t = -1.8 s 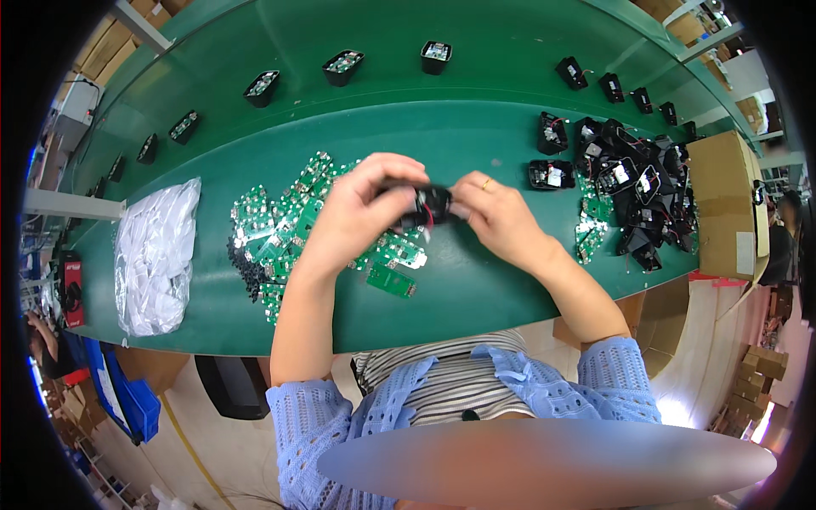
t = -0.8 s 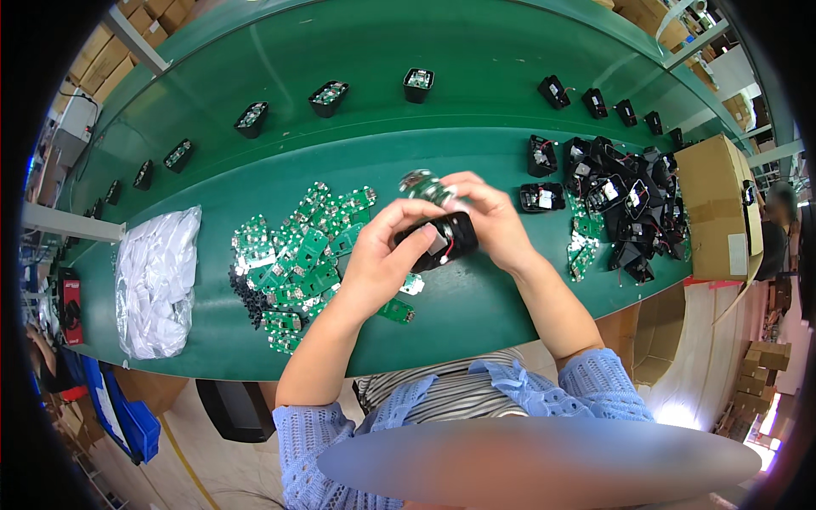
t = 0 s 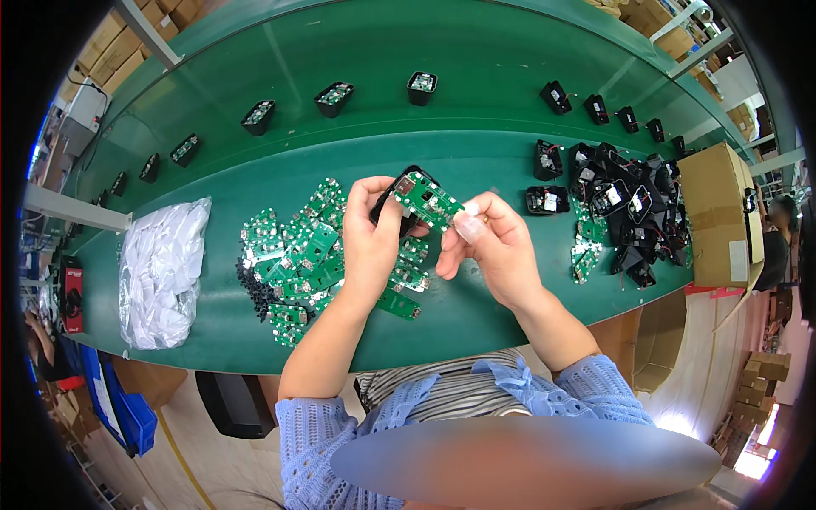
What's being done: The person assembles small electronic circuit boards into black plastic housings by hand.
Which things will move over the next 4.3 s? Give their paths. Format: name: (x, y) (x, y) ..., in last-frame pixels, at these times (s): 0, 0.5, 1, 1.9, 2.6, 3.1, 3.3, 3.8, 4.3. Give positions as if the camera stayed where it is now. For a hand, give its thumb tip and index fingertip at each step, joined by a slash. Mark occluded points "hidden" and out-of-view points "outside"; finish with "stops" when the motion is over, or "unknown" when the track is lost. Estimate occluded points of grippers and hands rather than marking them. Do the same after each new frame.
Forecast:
black plastic housing: (400, 204) (401, 203) (404, 205) (412, 223) (405, 218) (403, 219) (402, 219) (412, 221) (422, 216)
left hand: (398, 191)/(399, 182) (397, 195)/(398, 182) (401, 194)/(406, 183) (434, 209)/(424, 190) (426, 212)/(425, 201) (418, 213)/(406, 175) (417, 213)/(410, 175) (424, 217)/(420, 180) (429, 217)/(426, 183)
right hand: (465, 215)/(461, 217) (464, 216)/(460, 220) (461, 209)/(457, 216) (438, 212)/(441, 188) (445, 217)/(454, 202) (451, 222)/(456, 210) (451, 223)/(452, 210) (450, 223)/(453, 213) (443, 218)/(463, 209)

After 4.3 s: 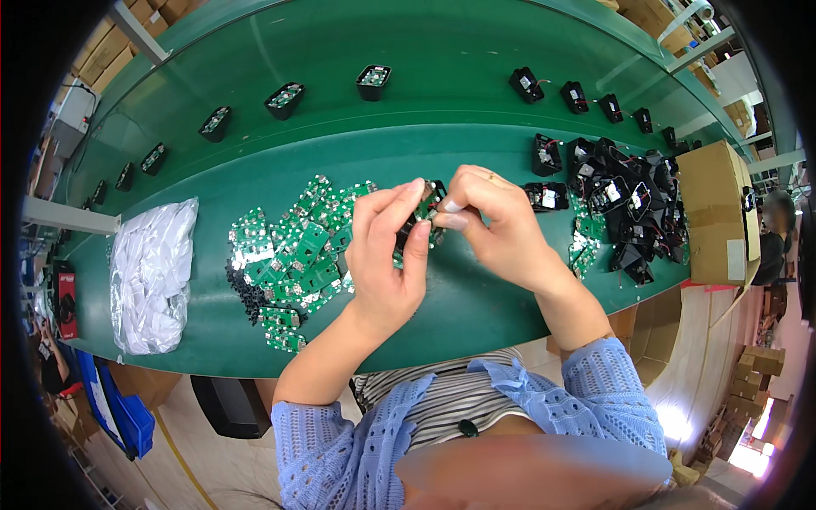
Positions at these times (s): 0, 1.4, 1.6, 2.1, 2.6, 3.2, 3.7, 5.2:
black plastic housing: (416, 217) (421, 205) (424, 205) (483, 123) (441, 76) (365, 85) stops
green circuit board: (428, 207) (425, 204) (428, 197) (499, 115) (445, 72) (362, 79) stops
black plastic housing: (525, 84) (525, 84) (525, 84) (525, 84) (512, 74) (399, 125) (371, 197) (384, 220)
green circuit board: hidden hidden hidden (405, 248) (405, 248) (405, 248) (405, 208) (404, 194)
left hand: (424, 218)/(420, 182) (401, 201)/(413, 175) (411, 206)/(409, 176) (444, 123)/(446, 111) (433, 70)/(417, 68) (373, 126)/(373, 116) (365, 175)/(364, 161) (408, 206)/(399, 170)
right hand: (438, 218)/(459, 209) (437, 206)/(444, 199) (434, 207)/(437, 199) (448, 150)/(451, 110) (493, 94)/(511, 59) (437, 207)/(424, 181) (426, 212)/(420, 201) (414, 203)/(426, 172)

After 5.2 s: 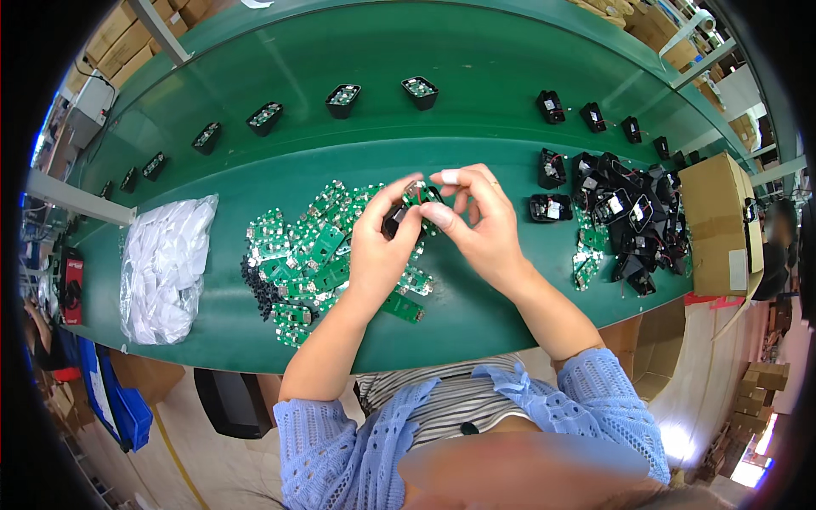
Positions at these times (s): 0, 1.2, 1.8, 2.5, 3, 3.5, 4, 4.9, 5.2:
green circuit board: (420, 198) (426, 206) (431, 213) (432, 213) (425, 208) (419, 215) (421, 217) (419, 212) (419, 207)
left hand: (422, 211)/(414, 177) (427, 213)/(427, 202) (422, 208)/(423, 195) (430, 214)/(430, 210) (425, 216)/(423, 205) (414, 206)/(406, 188) (419, 207)/(411, 191) (415, 212)/(406, 186) (415, 207)/(403, 181)
right hand: (428, 207)/(440, 179) (448, 211)/(454, 203) (449, 211)/(455, 200) (452, 224)/(446, 208) (442, 215)/(445, 203) (449, 221)/(448, 207) (450, 222)/(449, 209) (441, 213)/(447, 205) (432, 212)/(435, 198)

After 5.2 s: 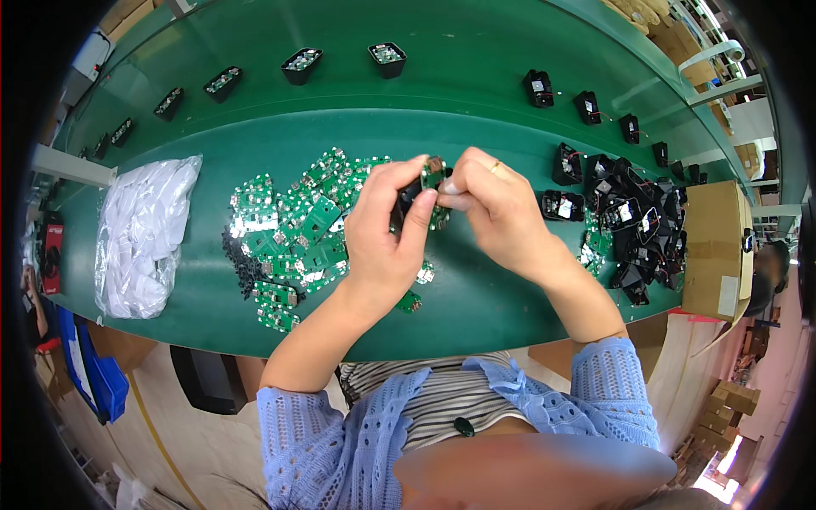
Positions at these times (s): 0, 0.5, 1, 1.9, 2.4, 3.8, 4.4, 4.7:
black plastic housing: (411, 201) (423, 193) (418, 191) (436, 189) (454, 141) (447, 65) stops
green circuit board: (436, 191) (448, 182) (453, 176) (438, 188) (455, 135) (447, 58) stops
black plastic housing: (538, 88) (538, 88) (538, 88) (538, 88) (538, 88) (382, 160) (404, 181) (400, 191)
green circuit board: hidden hidden hidden hidden (423, 227) (404, 220) (457, 193) (440, 184)
left hand: (429, 190)/(419, 159) (434, 204)/(429, 161) (423, 176)/(425, 172) (413, 183)/(427, 158) (451, 136)/(449, 116) (372, 153)/(372, 138) (401, 166)/(399, 159) (405, 169)/(403, 160)
right hand: (446, 197)/(453, 182) (453, 197)/(463, 164) (476, 195)/(476, 180) (447, 196)/(456, 186) (454, 163)/(455, 106) (411, 235)/(418, 208) (477, 200)/(482, 187) (462, 193)/(464, 181)

